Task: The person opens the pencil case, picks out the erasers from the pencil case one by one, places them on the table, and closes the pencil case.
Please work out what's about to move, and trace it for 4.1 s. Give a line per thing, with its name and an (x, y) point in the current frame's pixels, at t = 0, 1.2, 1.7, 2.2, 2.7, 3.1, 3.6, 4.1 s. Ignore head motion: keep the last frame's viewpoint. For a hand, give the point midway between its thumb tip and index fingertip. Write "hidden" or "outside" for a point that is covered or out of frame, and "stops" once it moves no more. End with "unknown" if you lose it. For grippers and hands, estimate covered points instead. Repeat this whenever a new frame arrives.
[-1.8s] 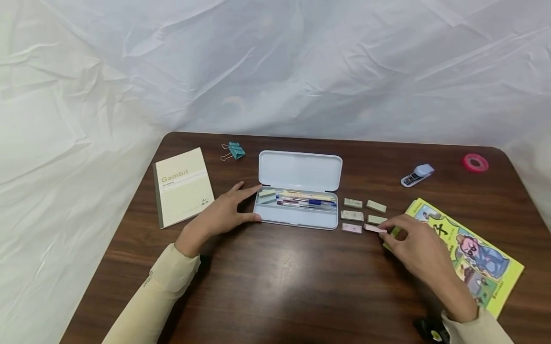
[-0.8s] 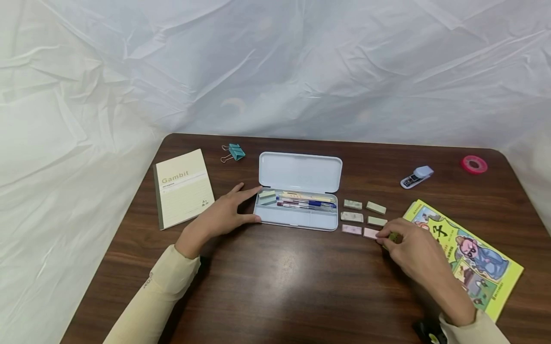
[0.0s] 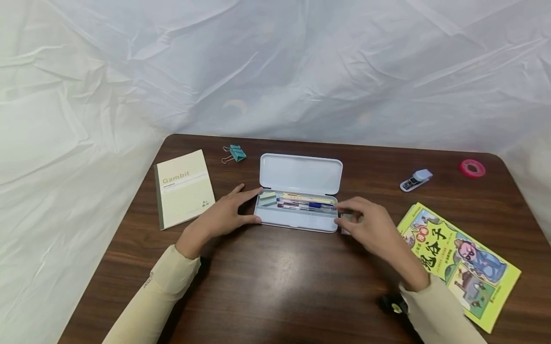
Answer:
light blue eraser: (269, 202) (268, 202) (269, 202) (275, 197) (308, 208) (337, 224) (351, 242) (351, 244)
right hand: (337, 215) (275, 201) (274, 202) (280, 198) (316, 208) (346, 225) (360, 245) (361, 250)

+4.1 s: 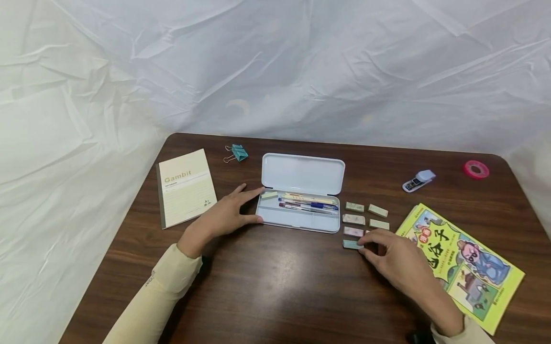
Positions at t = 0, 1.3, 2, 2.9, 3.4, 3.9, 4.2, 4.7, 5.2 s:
pale green eraser: (269, 195) (269, 195) (269, 195) (269, 195) (270, 195) (270, 195) (271, 194) (293, 199) (339, 218)
right hand: (363, 251) (358, 254) (320, 220) (275, 195) (272, 196) (272, 196) (273, 196) (296, 201) (343, 220)

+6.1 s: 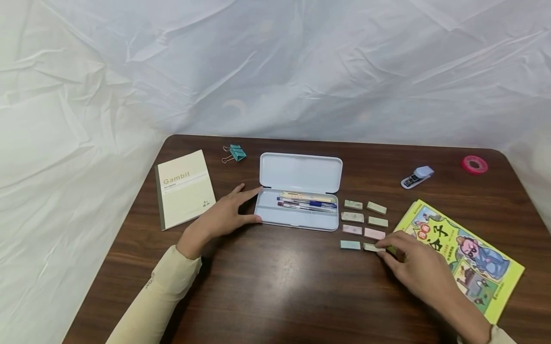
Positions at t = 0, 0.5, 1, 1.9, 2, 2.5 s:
right hand: (380, 253) (383, 262) (380, 261) (359, 184) (356, 180) (345, 163)

